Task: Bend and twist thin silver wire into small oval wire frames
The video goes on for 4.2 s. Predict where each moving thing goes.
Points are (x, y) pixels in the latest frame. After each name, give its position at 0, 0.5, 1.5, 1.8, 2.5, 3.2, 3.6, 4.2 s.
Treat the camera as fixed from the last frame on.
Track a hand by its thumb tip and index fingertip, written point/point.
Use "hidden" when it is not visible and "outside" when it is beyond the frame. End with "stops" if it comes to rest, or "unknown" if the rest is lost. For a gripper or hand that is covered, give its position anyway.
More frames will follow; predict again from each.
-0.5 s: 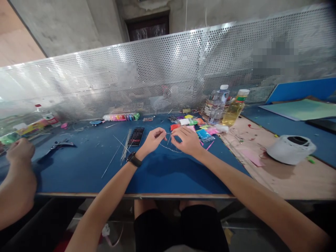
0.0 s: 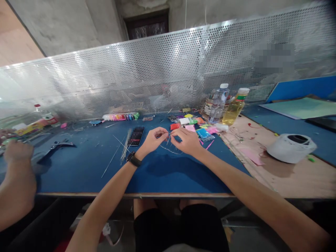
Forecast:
left hand: (169, 135)/(168, 134) (170, 136)/(171, 133) (169, 134)/(172, 134) (170, 135)/(172, 135) (169, 135)/(167, 139) (170, 138)/(169, 141) (171, 138)/(170, 140) (169, 133)/(167, 134)
right hand: (173, 136)/(172, 138) (174, 137)/(172, 138) (172, 130)/(172, 134) (174, 128)/(172, 131) (174, 137)/(169, 133) (176, 137)/(173, 136) (174, 139)/(176, 142) (169, 142)/(171, 151)

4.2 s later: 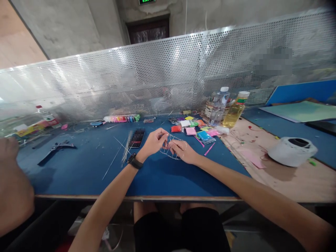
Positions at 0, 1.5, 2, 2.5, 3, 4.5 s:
oval silver wire grid frame: (171, 148) (173, 146) (177, 148) (180, 147) (178, 147) (178, 142)
left hand: (170, 135)/(169, 137) (169, 134)/(172, 136) (171, 140)/(172, 136) (175, 140)/(176, 143) (175, 141)/(176, 144) (169, 136)/(165, 144)
right hand: (170, 144)/(172, 153) (173, 136)/(172, 138) (171, 136)/(173, 139) (173, 140)/(174, 139) stops

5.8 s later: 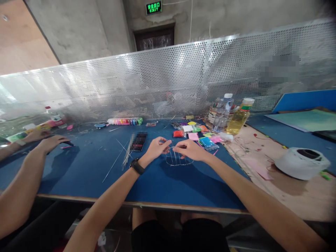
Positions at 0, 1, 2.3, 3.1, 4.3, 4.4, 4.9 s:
left hand: (172, 140)/(169, 143) (173, 147)/(176, 146) (174, 150)/(178, 144) (174, 149)/(173, 150) (173, 144)/(172, 147) (172, 144)/(171, 147) (170, 141)/(168, 147)
right hand: (173, 150)/(178, 154) (174, 149)/(178, 152) (178, 148)/(180, 151) (178, 147)/(180, 150) (177, 143)/(175, 141) (177, 142)/(175, 140) (174, 146)/(171, 145)

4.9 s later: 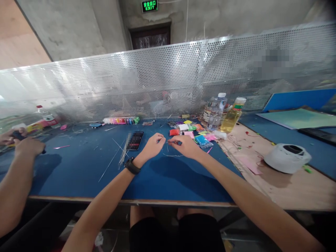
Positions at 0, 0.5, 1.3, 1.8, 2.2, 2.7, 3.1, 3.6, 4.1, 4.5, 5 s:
left hand: (166, 139)/(165, 146) (161, 134)/(162, 136) (172, 143)/(169, 142) (175, 144)/(172, 145) (173, 142)/(173, 144) (169, 139)/(165, 137) (167, 138)/(168, 141) (167, 139)/(169, 142) (166, 139)/(168, 142) (168, 143)/(171, 143) (172, 146)/(173, 138)
right hand: (170, 144)/(168, 144) (173, 140)/(173, 141) (171, 140)/(170, 139) (174, 137)/(175, 145) (174, 137)/(175, 145) (174, 139)/(172, 134) (174, 139)/(169, 133) (175, 139)/(171, 134) (175, 138)/(171, 136) (176, 139)/(169, 136) (178, 138)/(171, 133)

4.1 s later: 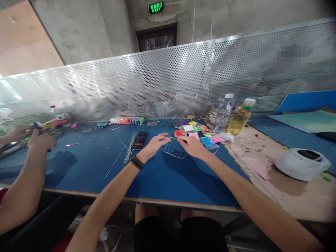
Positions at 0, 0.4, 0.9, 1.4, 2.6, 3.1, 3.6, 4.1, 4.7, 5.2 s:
oval silver wire grid frame: (174, 148) (176, 150) (179, 149) (176, 154) (176, 153) (177, 152) (176, 154) (174, 157) (177, 158) (173, 158)
left hand: (170, 140)/(172, 142) (172, 143)/(175, 144) (175, 147)/(177, 138) (175, 151)/(174, 146) (174, 144)/(171, 144) stops
right hand: (179, 139)/(175, 137) (180, 140)/(173, 136) (182, 139)/(175, 134) (179, 144)/(171, 140) (178, 145)/(173, 144) (176, 144)/(173, 146) (177, 145)/(175, 146) (175, 151)/(174, 147) (179, 153)/(176, 151) (176, 151)/(173, 142)

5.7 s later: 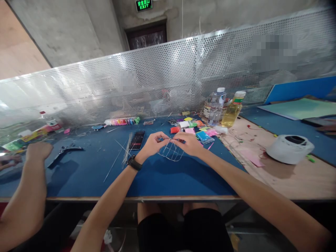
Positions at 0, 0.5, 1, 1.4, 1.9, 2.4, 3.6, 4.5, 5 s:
right hand: (173, 141)/(171, 143) (173, 135)/(176, 146) (174, 139)/(170, 136) (170, 141)/(168, 140) (172, 141)/(169, 143) (172, 147)/(169, 141) (173, 140)/(176, 144) (170, 139)/(171, 143) (170, 142)/(170, 142)

